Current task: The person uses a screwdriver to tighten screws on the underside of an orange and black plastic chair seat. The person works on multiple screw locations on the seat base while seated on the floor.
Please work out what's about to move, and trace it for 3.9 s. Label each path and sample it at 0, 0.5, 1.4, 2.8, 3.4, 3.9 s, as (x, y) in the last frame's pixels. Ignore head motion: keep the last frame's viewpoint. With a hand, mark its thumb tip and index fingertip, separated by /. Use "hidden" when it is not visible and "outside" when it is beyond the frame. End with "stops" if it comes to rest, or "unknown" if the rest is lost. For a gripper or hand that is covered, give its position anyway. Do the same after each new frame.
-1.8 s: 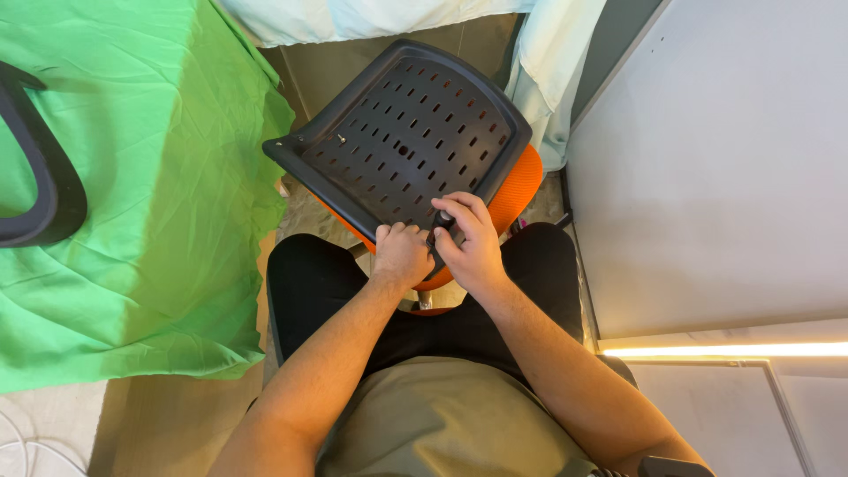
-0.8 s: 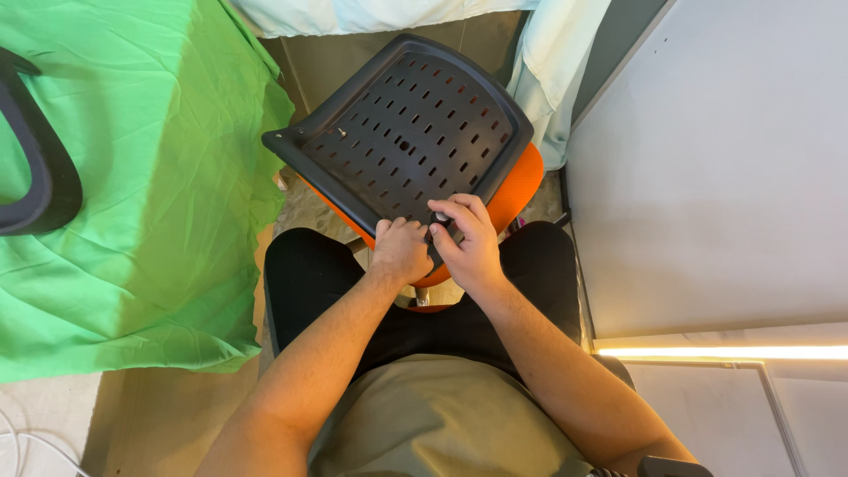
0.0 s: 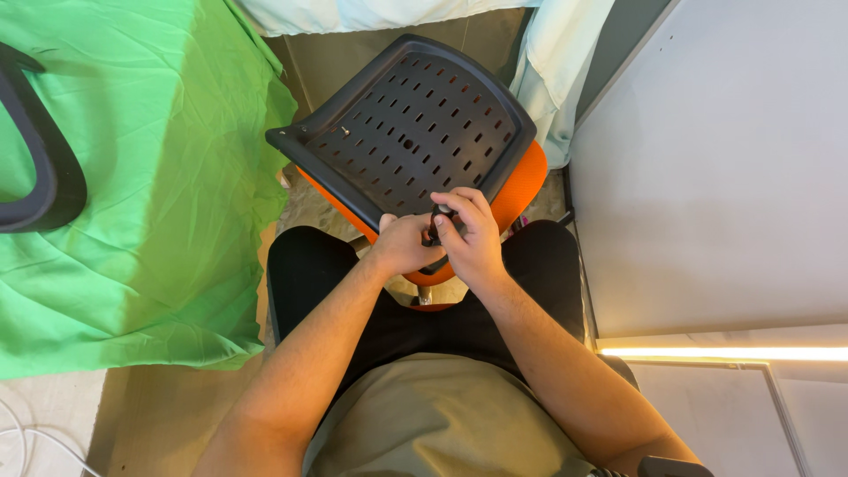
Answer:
left hand: (440, 251)/(437, 241) (438, 232)/(446, 225) (436, 234)/(447, 224) (439, 234)/(440, 214) stops
right hand: (439, 220)/(435, 197) (455, 208)/(443, 189) (452, 208)/(440, 192) (438, 255)/(435, 246) stops

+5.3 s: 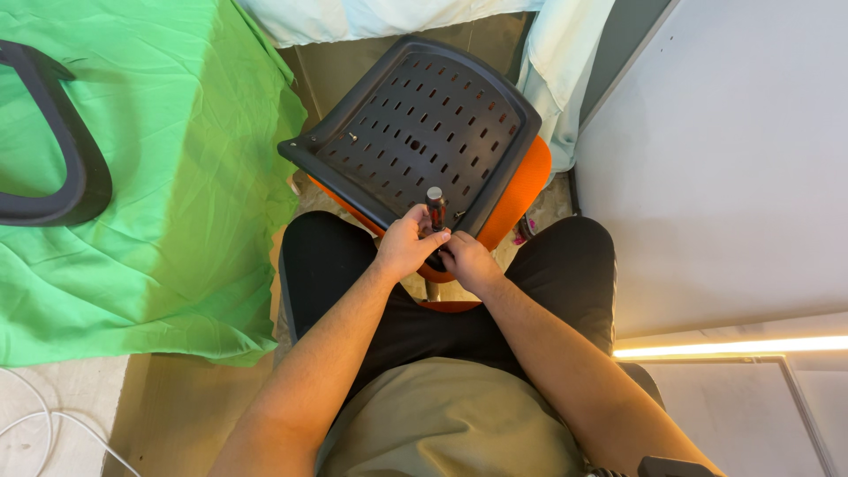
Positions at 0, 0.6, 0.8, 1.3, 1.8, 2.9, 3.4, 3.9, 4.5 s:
left hand: (448, 234)/(438, 227) (447, 234)/(438, 222) (447, 237)/(440, 218) (446, 235)/(450, 222) (448, 237)/(448, 221) (444, 236)/(451, 224) (446, 237)/(449, 225) (448, 238)/(453, 223) (437, 254)/(429, 254)
right hand: (442, 256)/(443, 244) (445, 257)/(442, 243) (454, 227)/(452, 210) (457, 209)/(442, 190) (450, 207)/(443, 191) (458, 206)/(445, 190) (458, 206)/(445, 194) (457, 205)/(444, 191) (454, 209)/(435, 199)

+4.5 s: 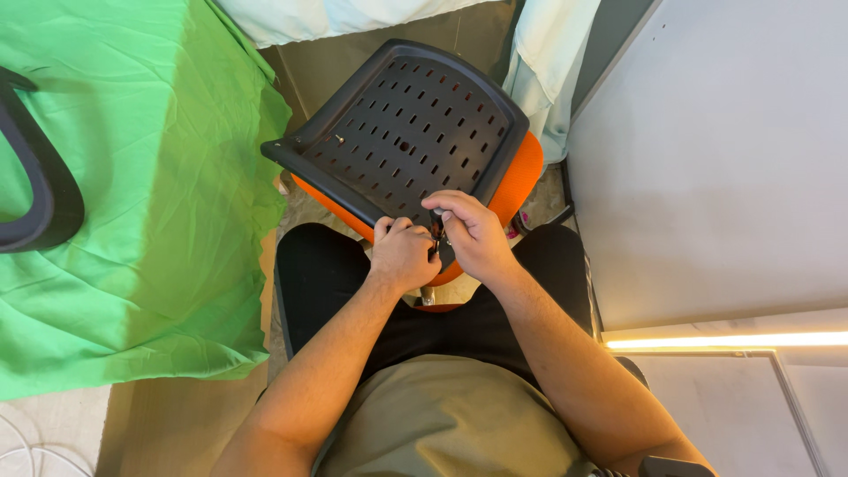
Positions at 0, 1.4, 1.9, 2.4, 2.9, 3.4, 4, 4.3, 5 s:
right hand: (448, 215)/(427, 205) (435, 225)/(428, 210) (444, 221)/(433, 197) (436, 226)/(429, 202) stops

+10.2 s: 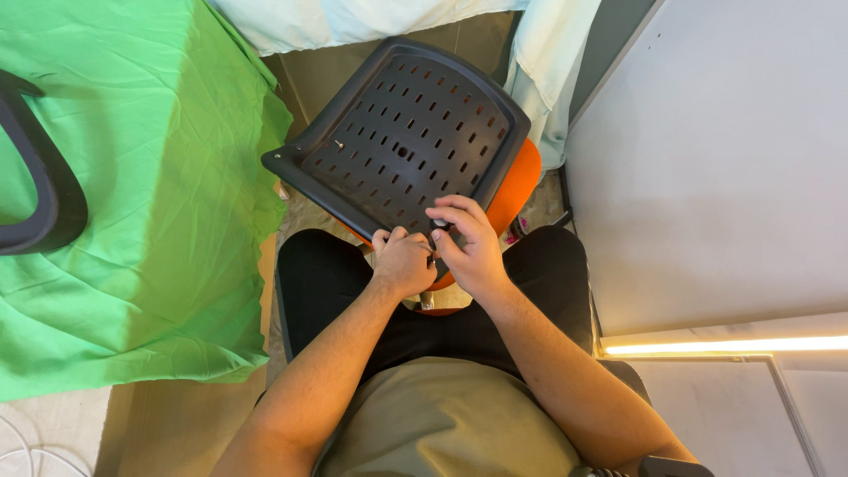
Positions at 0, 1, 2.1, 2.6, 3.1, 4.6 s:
right hand: (437, 236)/(431, 216) (436, 240)/(432, 217) (443, 240)/(431, 215) (439, 237)/(434, 211) (441, 234)/(436, 208) (449, 235)/(441, 202)

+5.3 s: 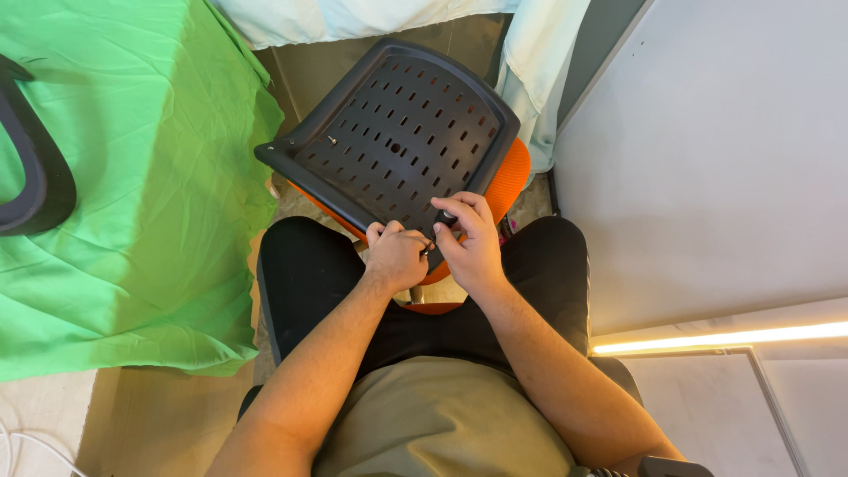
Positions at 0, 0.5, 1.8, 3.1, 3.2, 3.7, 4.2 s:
red and black screwdriver: (445, 221) (446, 223) (447, 220) (446, 220) (446, 220) (441, 229) (469, 214)
right hand: (437, 228)/(434, 203) (437, 229)/(434, 202) (440, 225)/(439, 196) (450, 223)/(441, 196) (451, 222)/(441, 196) (439, 231)/(434, 213) (474, 216)/(481, 192)

